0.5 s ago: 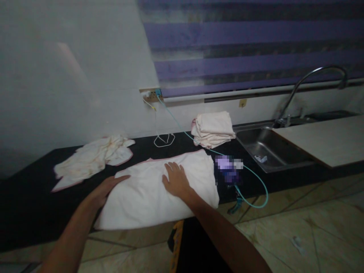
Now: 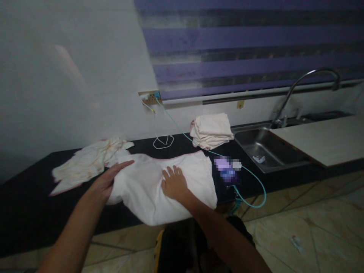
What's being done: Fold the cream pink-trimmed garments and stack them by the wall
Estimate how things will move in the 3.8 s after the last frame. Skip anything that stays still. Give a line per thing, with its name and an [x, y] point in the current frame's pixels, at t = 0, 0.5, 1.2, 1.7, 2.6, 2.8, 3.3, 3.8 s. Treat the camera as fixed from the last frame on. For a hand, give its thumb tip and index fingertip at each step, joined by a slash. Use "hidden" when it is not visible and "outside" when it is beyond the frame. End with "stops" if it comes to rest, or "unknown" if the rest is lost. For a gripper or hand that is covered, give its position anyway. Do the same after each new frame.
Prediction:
cream pink-trimmed garment: [162, 187] [177, 184] [179, 187] [179, 183] [181, 179] [183, 181] [182, 184] [183, 190]

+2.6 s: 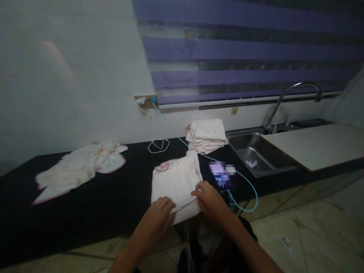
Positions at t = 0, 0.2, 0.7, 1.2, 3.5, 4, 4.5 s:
cream pink-trimmed garment: [176, 184] [178, 186] [177, 189] [178, 195] hidden [207, 129] [203, 133]
left hand: [171, 215]/[175, 211] [164, 229]/[175, 216] [150, 231]/[168, 216] [173, 244]/[178, 219] unknown
right hand: [200, 200]/[191, 198] [207, 213]/[195, 206] [196, 223]/[185, 200] [181, 231]/[176, 219] unknown

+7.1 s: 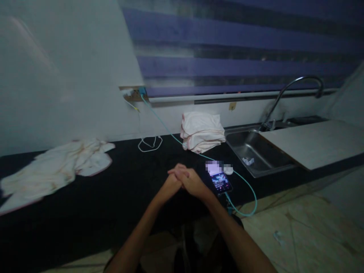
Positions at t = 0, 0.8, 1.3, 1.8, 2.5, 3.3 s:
cream pink-trimmed long-sleeved garment: [56, 168] [56, 168] [56, 168] [56, 168] [65, 166] [125, 195]
left hand: [188, 172]/[188, 173] [179, 195]/[180, 200] [178, 196]/[181, 197] [157, 189]/[160, 189] [104, 175]/[100, 176] [173, 188]/[175, 193]
right hand: [174, 168]/[165, 173] [168, 193]/[162, 195] [169, 192]/[163, 190] [179, 184]/[178, 181] [176, 181]/[173, 182] [169, 194]/[166, 188]

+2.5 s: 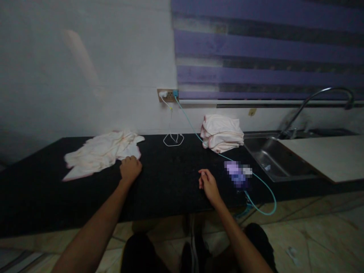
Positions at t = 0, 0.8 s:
cream pink-trimmed long-sleeved garment: [102, 152] [147, 183]
left hand: [140, 161]/[136, 161] [199, 178]/[199, 183]
right hand: [202, 172]/[198, 174] [195, 182]/[192, 177]

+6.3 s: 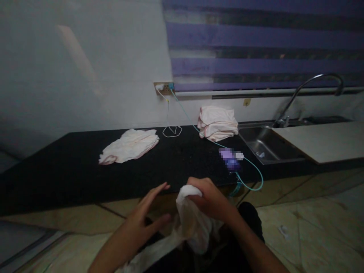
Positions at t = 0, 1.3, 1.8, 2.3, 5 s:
cream pink-trimmed long-sleeved garment: [191, 224] [153, 207] [154, 244] [192, 229] [182, 173]
right hand: [187, 196]/[191, 199] [227, 236]/[222, 226] [243, 230]/[235, 224] [257, 221]/[250, 220] [194, 131]/[191, 130]

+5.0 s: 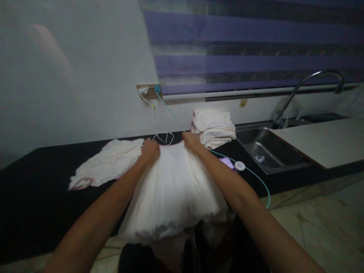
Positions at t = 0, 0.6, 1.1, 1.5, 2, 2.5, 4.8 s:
cream pink-trimmed long-sleeved garment: [175, 193] [176, 199] [173, 199] [170, 197] [172, 195] [168, 195] [164, 191]
right hand: [187, 140]/[183, 140] [184, 158]/[182, 154] [178, 165]/[183, 155] [180, 151]/[181, 146] [212, 193]/[214, 178] [224, 218]/[227, 218] unknown

